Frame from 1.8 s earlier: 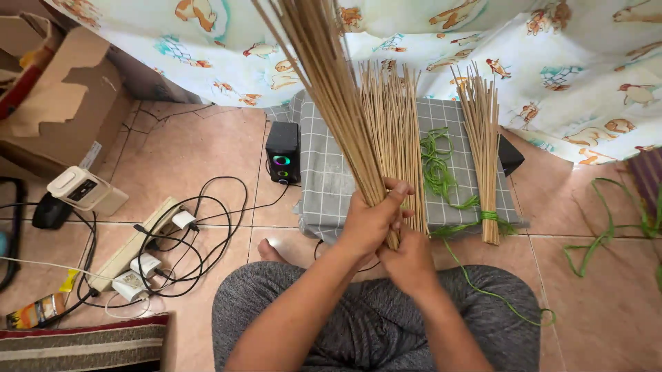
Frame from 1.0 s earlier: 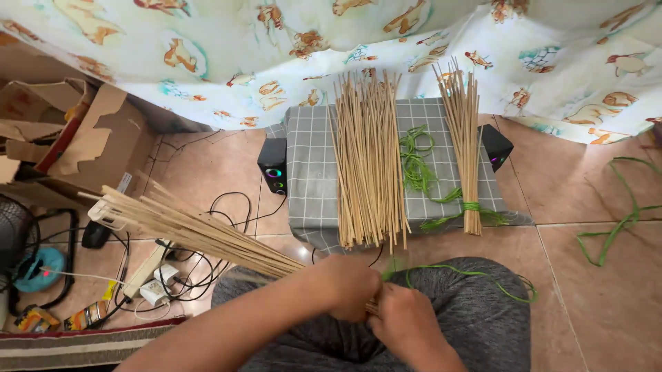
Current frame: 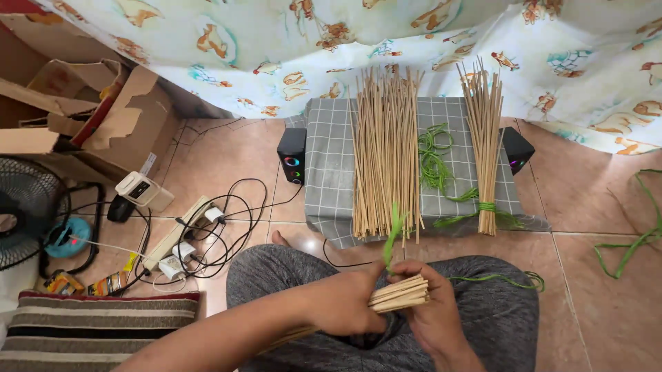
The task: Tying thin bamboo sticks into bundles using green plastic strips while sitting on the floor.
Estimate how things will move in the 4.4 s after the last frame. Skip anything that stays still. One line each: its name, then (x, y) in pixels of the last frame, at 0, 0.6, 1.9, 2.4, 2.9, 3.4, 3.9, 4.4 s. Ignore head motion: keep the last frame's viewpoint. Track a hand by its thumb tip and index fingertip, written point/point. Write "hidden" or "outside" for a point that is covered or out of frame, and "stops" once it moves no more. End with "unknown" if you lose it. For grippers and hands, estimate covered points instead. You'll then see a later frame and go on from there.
bundle of thin bamboo sticks: (300, 329) (260, 287) (229, 262) (236, 260) (231, 259) (243, 251) (222, 246) (216, 236)
green plastic strip: (393, 258) (388, 284) (395, 235) (386, 247) (397, 277) (400, 284) (383, 279) (377, 261)
left hand: (375, 324)/(388, 276) (359, 275)/(355, 269) (362, 254)/(354, 249) (365, 255)/(355, 252) (366, 273)/(357, 274) (369, 277)/(361, 280) (353, 280)/(342, 279) (354, 249)/(347, 253)
right hand: (394, 294)/(395, 270) (395, 304)/(388, 294) (383, 296)/(376, 291) (389, 263)/(385, 260) (404, 242)/(395, 241) (413, 236)/(404, 234) (416, 256)/(407, 242) (404, 291)/(407, 284)

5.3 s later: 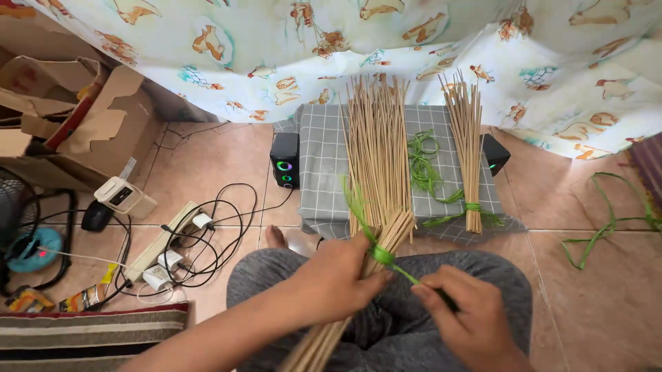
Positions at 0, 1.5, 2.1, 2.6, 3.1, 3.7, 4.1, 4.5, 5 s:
bundle of thin bamboo sticks: (327, 331) (361, 253) (368, 248) (365, 257) (368, 260) (370, 257) stops
green plastic strip: (384, 256) (388, 200) (407, 189) (401, 188) (403, 190) (409, 189) (402, 193) stops
left hand: (382, 277)/(371, 246) (399, 187)/(397, 183) (395, 176)/(389, 190) (394, 190)/(399, 191) (402, 194)/(400, 187) (401, 185)/(402, 182) (393, 188)/(397, 196) (394, 186)/(396, 194) (394, 184)/(398, 190)
right hand: (420, 293)/(423, 295) (387, 196)/(382, 184) (399, 193)/(396, 191) (408, 179)/(407, 183) (403, 180)/(407, 179) (414, 178)/(427, 170) (408, 192)/(423, 182) (400, 188)/(399, 180) (410, 188)/(414, 209)

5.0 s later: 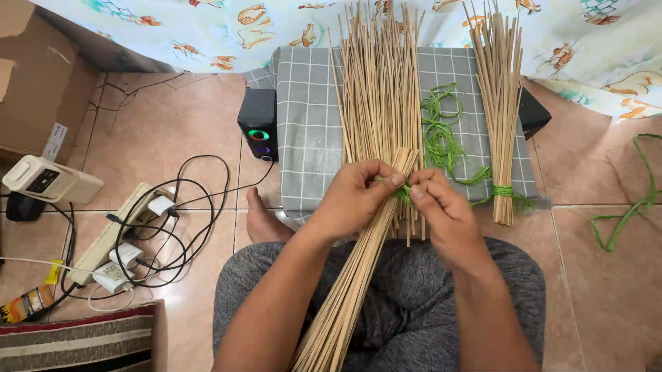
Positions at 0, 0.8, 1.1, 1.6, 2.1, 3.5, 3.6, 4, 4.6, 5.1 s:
bundle of thin bamboo sticks: (357, 277) (368, 288) (519, 218) (559, 120) (499, 118) (494, 127) stops
green plastic strip: (401, 192) (424, 180) (468, 212) (531, 257) (493, 231) (496, 202) stops
left hand: (396, 182)/(400, 188) (375, 166)/(378, 147) (302, 132)/(305, 113) (344, 151)/(344, 136) (349, 163)/(336, 145) (370, 176)/(343, 138) (367, 175)/(340, 136) (366, 176)/(340, 134) (359, 174)/(339, 128) (346, 166)/(334, 122)
right hand: (417, 186)/(421, 214) (415, 208)/(408, 207) (588, 258)/(601, 239) (543, 209)/(572, 189) (475, 179)/(518, 163) (380, 201)/(380, 183) (381, 201)/(380, 184) (382, 200)/(379, 183) (374, 200)/(373, 188) (373, 197)/(373, 182)

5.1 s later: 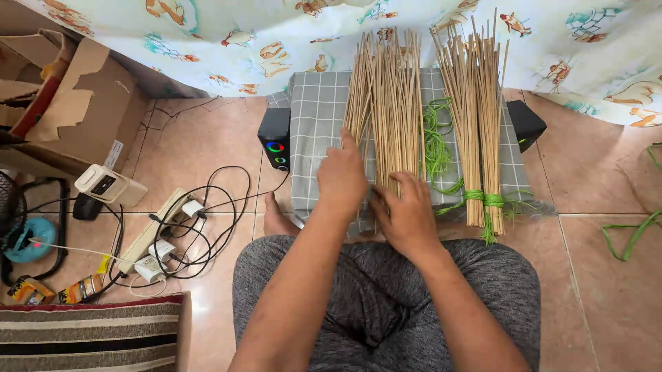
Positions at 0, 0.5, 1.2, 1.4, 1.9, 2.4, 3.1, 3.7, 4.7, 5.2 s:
bundle of thin bamboo sticks: (355, 124) (354, 126) (339, 140) (336, 154) (437, 104) (354, 71) (377, 90) (331, 104) (314, 111) (328, 84)
few thin bamboo sticks: hidden hidden hidden hidden hidden hidden (420, 159) (468, 132) (349, 133) hidden
left hand: (349, 171)/(338, 131) (349, 165)/(335, 142) (347, 166)/(343, 161) (353, 170)/(352, 177) (388, 216)/(376, 200) (359, 116)/(353, 113) (352, 153)/(348, 137) (352, 147)/(348, 164) (358, 158)/(364, 155) (337, 139)/(331, 138)
right hand: (374, 199)/(375, 186) (374, 201)/(376, 184) (375, 203)/(375, 185) (374, 202)/(375, 185) (379, 157)/(392, 124) (451, 157)/(458, 146) (426, 216)/(439, 204) (521, 238)/(531, 231) (384, 224)/(386, 208) (429, 220)/(450, 209)

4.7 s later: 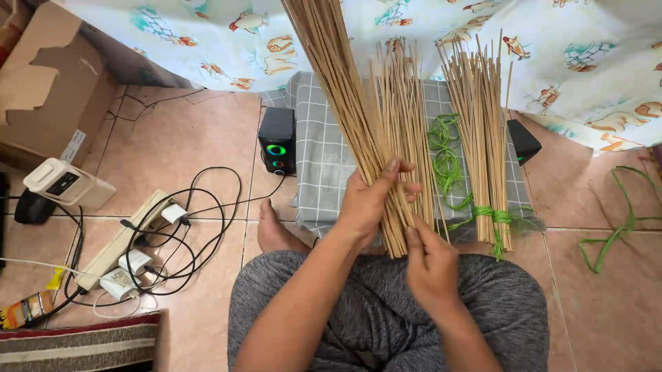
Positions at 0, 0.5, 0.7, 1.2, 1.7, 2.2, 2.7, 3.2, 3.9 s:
bundle of thin bamboo sticks: (350, 114) (377, 87) (390, 93) (349, 91) (348, 105) (419, 95) (536, 119) (458, 93) (495, 107)
green plastic strip: hidden hidden hidden hidden hidden hidden hidden (446, 181) (466, 182)
single thin bamboo stick: hidden (434, 189) (434, 189) (482, 163) (367, 106) hidden hidden hidden hidden
left hand: (396, 166)/(397, 163) (382, 146)/(373, 144) (382, 151)/(378, 153) (382, 147)/(384, 144) (395, 167)/(399, 149) (395, 169)/(396, 153) (423, 212)/(426, 188) (385, 163)/(386, 146) (460, 194)/(452, 170)
right hand: (411, 233)/(409, 217) (448, 229)/(465, 219) (437, 237)/(456, 212) (489, 259)/(496, 239) (397, 217)/(395, 197) (445, 218)/(452, 198) (445, 142)/(452, 139) (453, 187)/(464, 188) (486, 192)/(480, 180)

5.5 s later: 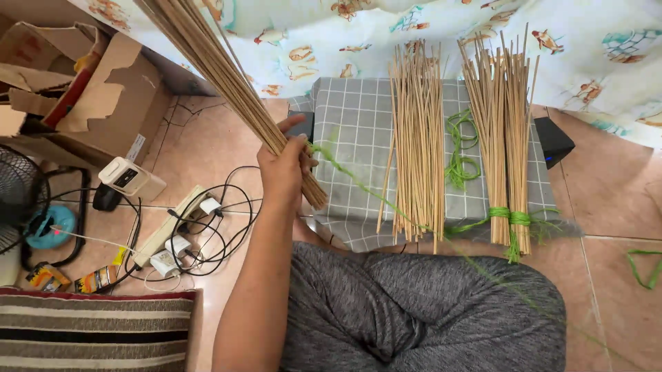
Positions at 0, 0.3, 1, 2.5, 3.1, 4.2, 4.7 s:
bundle of thin bamboo sticks: (243, 98) (291, 102) (340, 116) (374, 110) (380, 141) (340, 120) (324, 149)
green plastic strip: (434, 232) (436, 250) (440, 255) (441, 233) (431, 258) (470, 270) (503, 273)
left hand: (304, 139)/(301, 118) (339, 153)/(343, 125) (366, 177)/(368, 183) (381, 178)/(377, 188) (411, 196)/(414, 208) (399, 178)/(410, 205) (422, 226)/(424, 190)

